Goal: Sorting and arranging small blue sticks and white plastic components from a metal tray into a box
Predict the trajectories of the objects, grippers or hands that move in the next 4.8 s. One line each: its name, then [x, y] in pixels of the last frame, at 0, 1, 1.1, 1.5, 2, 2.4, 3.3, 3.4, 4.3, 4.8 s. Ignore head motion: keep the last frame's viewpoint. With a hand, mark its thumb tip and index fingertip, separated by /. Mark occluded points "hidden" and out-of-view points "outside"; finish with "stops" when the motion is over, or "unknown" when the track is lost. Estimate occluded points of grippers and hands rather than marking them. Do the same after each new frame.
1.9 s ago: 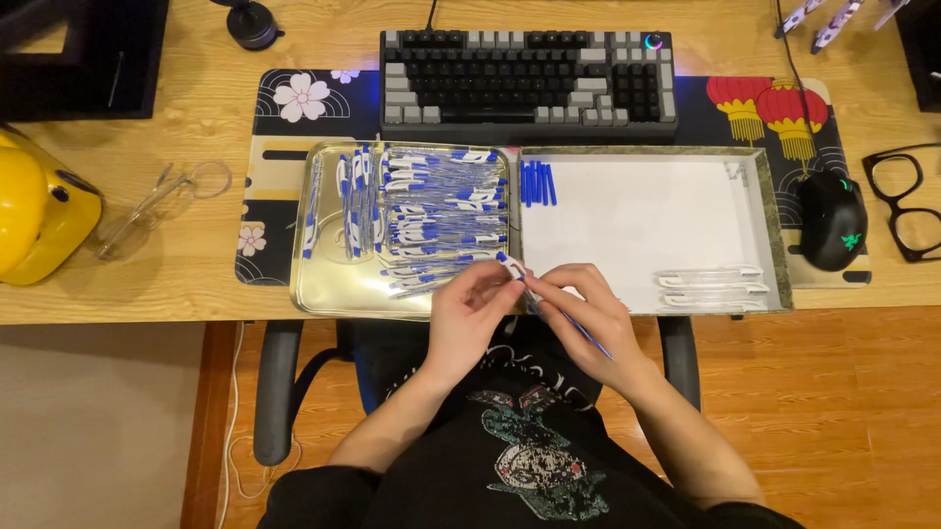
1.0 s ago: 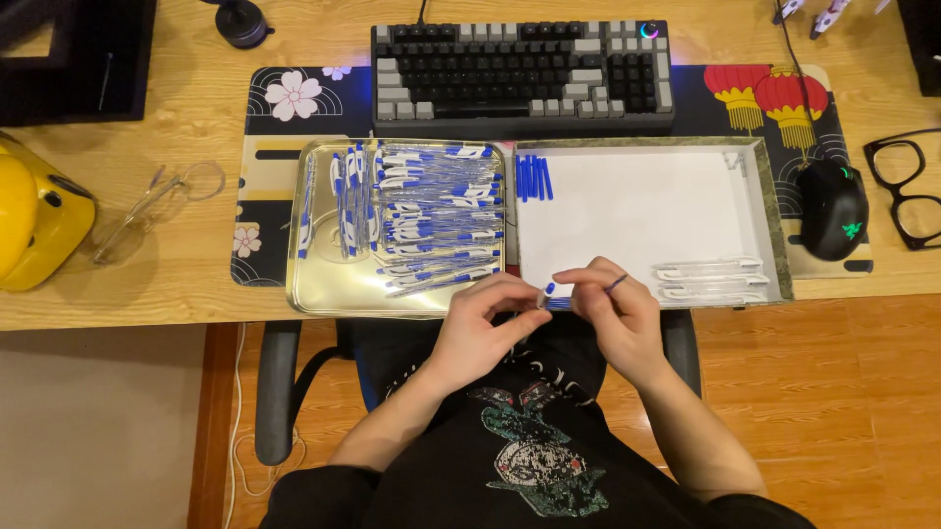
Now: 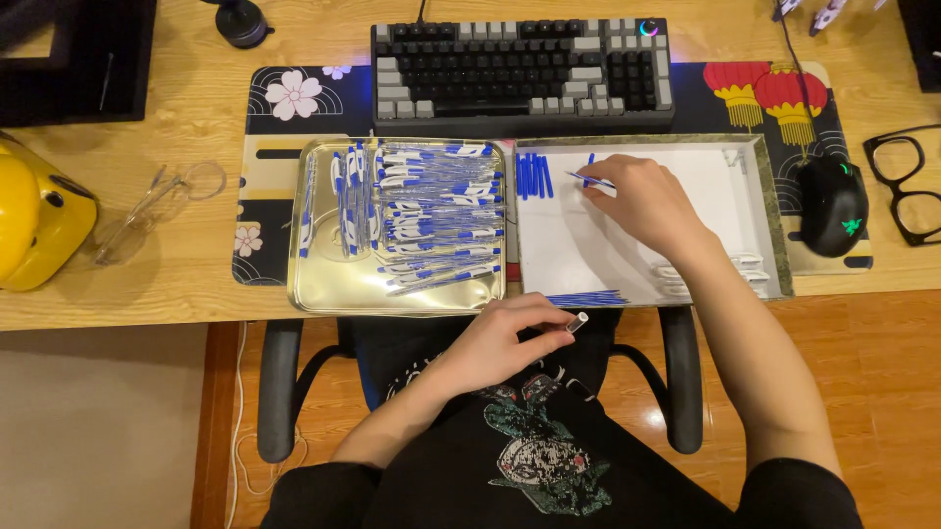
clear pen barrel with white clip: [575, 323] [560, 325] [559, 326] [556, 325] [531, 301] [588, 238] [792, 159] [697, 238] [773, 141] [746, 159]
thin blue ink refill: [594, 181] [556, 205] [554, 209] [557, 207] [595, 234] [654, 240] [921, 128] [746, 145] [765, 149] [747, 170]
thin blue ink refill: hidden hidden hidden hidden hidden hidden [585, 223] [586, 217] [583, 275] [596, 289]
short blue plastic stick: [591, 162] [553, 175] [553, 175] [553, 176] [557, 183] stops
left hand: [569, 336]/[573, 322] [558, 329]/[566, 304] [557, 329]/[567, 304] [558, 329]/[566, 302] [520, 285]/[522, 248] [527, 237]/[525, 215] [568, 253]/[571, 240] [565, 251]/[569, 237] [541, 273]/[546, 276] [591, 321]/[582, 296]
right hand: [592, 192]/[584, 175] [560, 214]/[552, 190] [565, 218]/[552, 194] [566, 219]/[557, 190] [591, 241]/[568, 232] [626, 258]/[619, 234] [858, 119]/[831, 137] [731, 150]/[705, 160] [745, 163]/[778, 190] [727, 174]/[768, 203]

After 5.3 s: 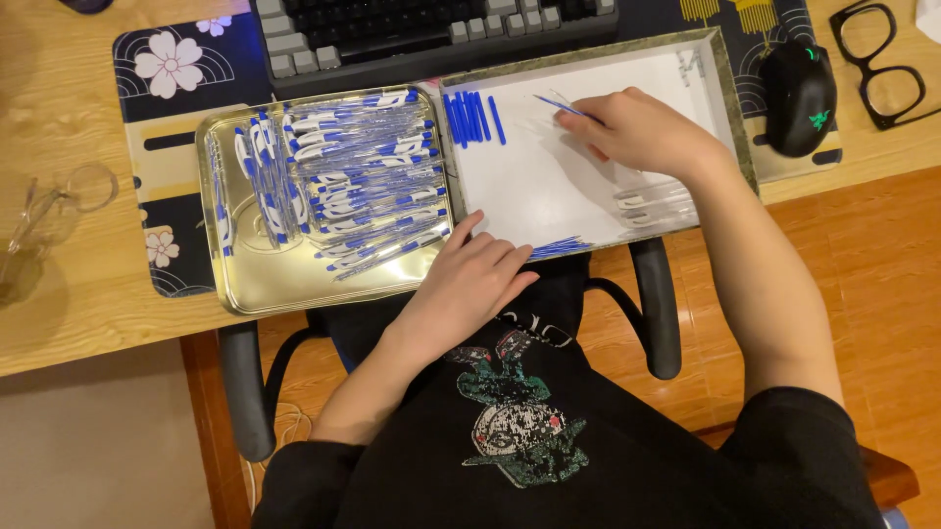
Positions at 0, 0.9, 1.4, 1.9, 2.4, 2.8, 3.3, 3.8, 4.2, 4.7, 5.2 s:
clear pen barrel with white clip: [568, 104] [613, 112] [684, 83] [736, 96] [706, 121] [675, 146] [667, 173] [657, 186] stops
clear pen barrel with white clip: hidden hidden hidden hidden hidden hidden hidden hidden hidden [445, 244] [512, 262]
thin blue ink refill: [566, 109] [559, 198] hidden hidden hidden hidden hidden hidden hidden hidden hidden
thin blue ink refill: hidden hidden hidden hidden hidden hidden hidden [526, 250] [534, 228] [519, 219] [534, 207]
left hand: [536, 279]/[528, 256] [587, 260]/[566, 194] [552, 279]/[545, 239] [548, 280]/[546, 244] [546, 286]/[546, 248] [545, 285]/[545, 247] [496, 267]/[497, 214] [400, 208]/[396, 198] [367, 212]/[358, 192] [443, 249]/[426, 248] [478, 294]/[498, 267]
right hand: [561, 115]/[603, 154] [627, 134]/[610, 115] [700, 100]/[679, 93] [775, 113]/[751, 114] [700, 130]/[688, 132] [656, 163]/[667, 152] [661, 172]/[658, 174] [557, 253]/[559, 243] [558, 231]/[553, 227] [526, 248]/[523, 242] [548, 235]/[551, 225]

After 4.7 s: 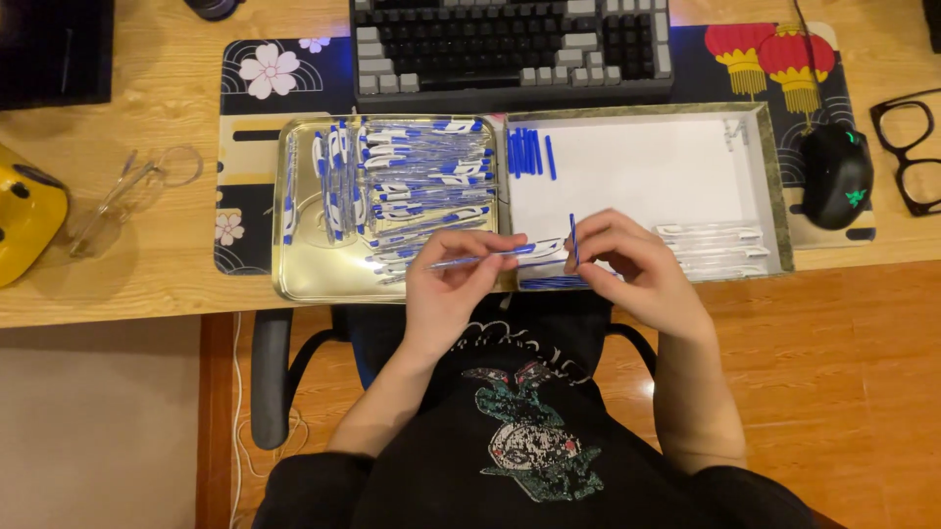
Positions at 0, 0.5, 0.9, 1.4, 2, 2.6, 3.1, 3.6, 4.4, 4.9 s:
clear pen barrel with white clip: [503, 256] [562, 281] [501, 260] [491, 249] [510, 257] [502, 250] [513, 272] [555, 286] [566, 298] [568, 291]
thin blue ink refill: [573, 242] [587, 235] [621, 206] [565, 296] [569, 285] [550, 275] [578, 270] [610, 280] [561, 125] [571, 148]
short blue plastic stick: hidden hidden hidden hidden hidden hidden hidden [572, 276] [562, 132] [556, 155]
left hand: [502, 259]/[485, 256] [529, 304]/[552, 282] [495, 249]/[510, 223] [474, 241]/[485, 216] [500, 255]/[507, 232] [492, 246]/[495, 223] [517, 278]/[512, 252] [555, 302]/[553, 277] [550, 308]/[560, 295] [551, 305]/[560, 292]
right hand: [576, 270]/[575, 264] [597, 263]/[601, 253] [627, 247]/[634, 223] [555, 339]/[544, 317] [592, 301]/[571, 300] [561, 285]/[541, 279] [611, 274]/[587, 276] [563, 279]/[560, 263] [565, 140]/[566, 128] [557, 180]/[562, 138]

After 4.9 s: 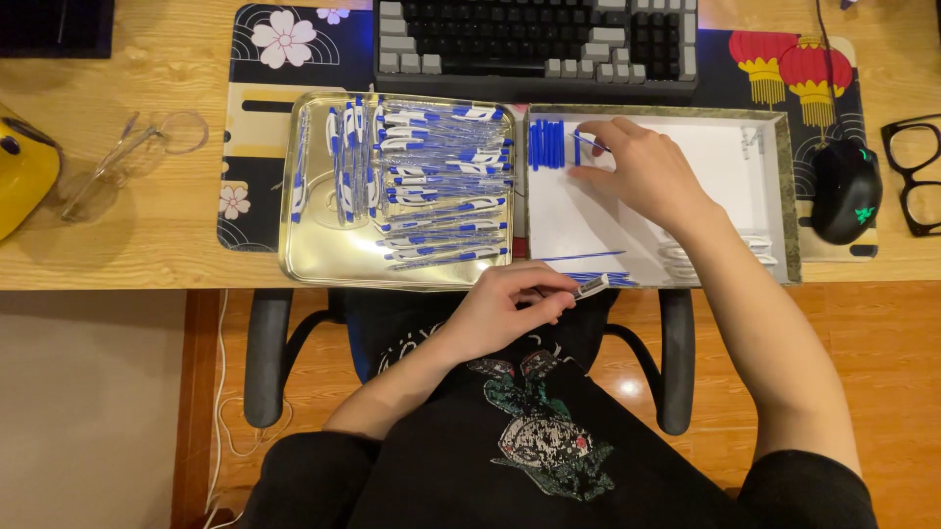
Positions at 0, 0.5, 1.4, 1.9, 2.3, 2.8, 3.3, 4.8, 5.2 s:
clear pen barrel with white clip: [585, 288] [597, 296] [607, 215] [630, 198] [767, 146] [728, 142] [808, 106] [727, 217] [715, 224]
thin blue ink refill: [593, 143] [580, 142] [675, 239] [752, 208] [841, 171] [817, 137] [802, 117] [776, 210] [750, 213]
thin blue ink refill: hidden hidden hidden hidden [598, 200] [604, 203] [597, 269] [583, 267] [583, 267]
left hand: [567, 301]/[577, 288] [571, 306]/[582, 292] [584, 203]/[574, 163] [594, 225]/[598, 193] [596, 218]/[598, 203] [587, 225]/[607, 198] [601, 281]/[580, 275] [465, 191]/[461, 173] [469, 184]/[469, 165]
right hand: [576, 175]/[584, 132] [568, 170]/[581, 143] [632, 253]/[615, 214] [642, 186]/[639, 181] [798, 125]/[787, 122] [665, 155]/[659, 157] [767, 124]/[803, 153] [741, 219]/[747, 224] [711, 223]/[717, 224]

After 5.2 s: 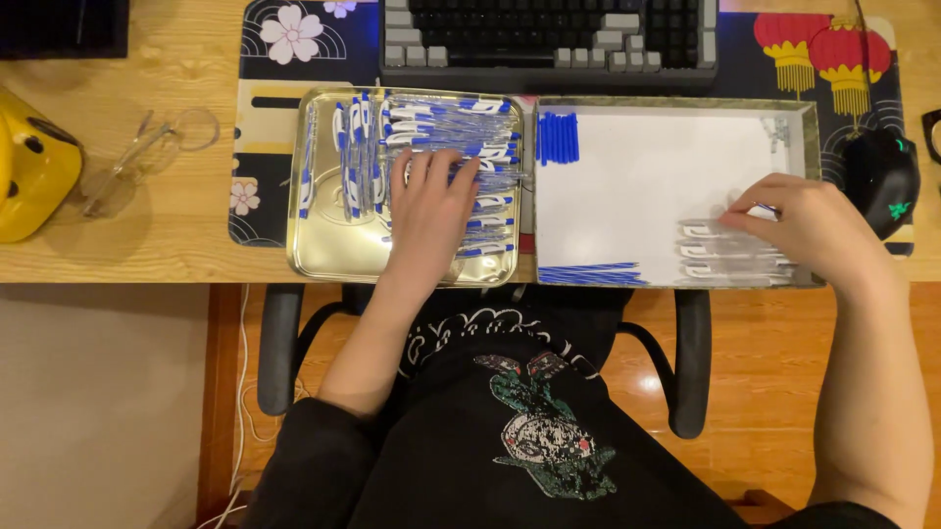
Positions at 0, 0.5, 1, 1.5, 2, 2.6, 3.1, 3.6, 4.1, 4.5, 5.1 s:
clear pen barrel with white clip: hidden hidden [545, 242] [548, 261] [521, 238] [541, 288] [578, 306] [583, 304] [581, 303] [588, 307] [548, 287]
thin blue ink refill: [767, 210] [699, 216] [638, 254] [605, 286] [589, 302] [684, 274] [732, 289] [575, 138] [595, 138] [586, 149] [614, 190]
short blue plastic stick: hidden hidden hidden hidden hidden [543, 251] [650, 265] [558, 127] [571, 135] stops
left hand: [472, 181]/[473, 162] [476, 191]/[474, 178] [523, 251]/[521, 230] [529, 249]/[536, 225] [507, 230]/[510, 202] [554, 286]/[552, 259] [567, 314]/[579, 318] [572, 314]/[587, 300] [574, 314]/[586, 302] [580, 318]/[592, 306] [555, 274]/[570, 228]
right hand: [726, 220]/[733, 221] [667, 208]/[647, 197] [601, 250]/[594, 237] [584, 273]/[560, 260] [565, 281]/[545, 265] [691, 258]/[620, 253] [673, 254]/[657, 249] [566, 133]/[551, 119] [583, 143]/[582, 126] [577, 169]/[585, 147] [581, 197]/[576, 184]

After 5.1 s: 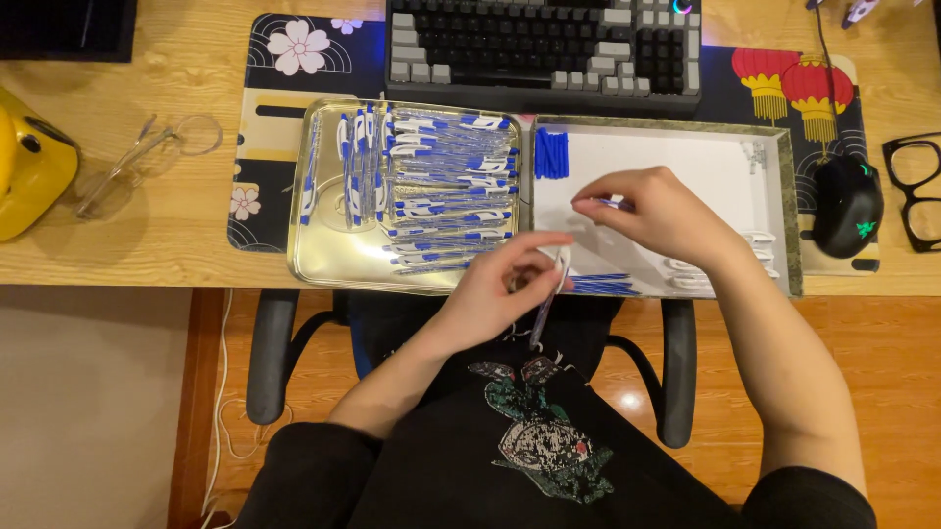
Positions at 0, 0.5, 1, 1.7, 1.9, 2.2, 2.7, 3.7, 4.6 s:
clear pen barrel with white clip: [551, 294] [644, 220] [800, 169] [646, 176] [674, 162] [758, 133] [778, 129] [735, 153] [725, 210]
thin blue ink refill: [612, 203] [749, 224] [877, 194] [671, 213] [705, 191] [763, 154] [784, 143] [756, 178] [736, 206]
thin blue ink refill: hidden hidden [603, 221] [598, 221] [607, 214] [590, 276] [609, 279] stops
left hand: [558, 281]/[572, 237] [609, 243]/[613, 221] [592, 240]/[600, 227] [590, 235]/[600, 221] [585, 235]/[595, 222] [545, 260]/[552, 273] [603, 300]/[577, 284] [597, 300]/[589, 280] [592, 301]/[588, 278]
right hand: [580, 209]/[575, 197] [670, 223]/[670, 208] [816, 151]/[817, 157] [621, 205]/[619, 199] [644, 189]/[644, 180] [736, 153]/[749, 173] [768, 156]/[787, 172] [747, 191]/[753, 192] [722, 215]/[715, 203]

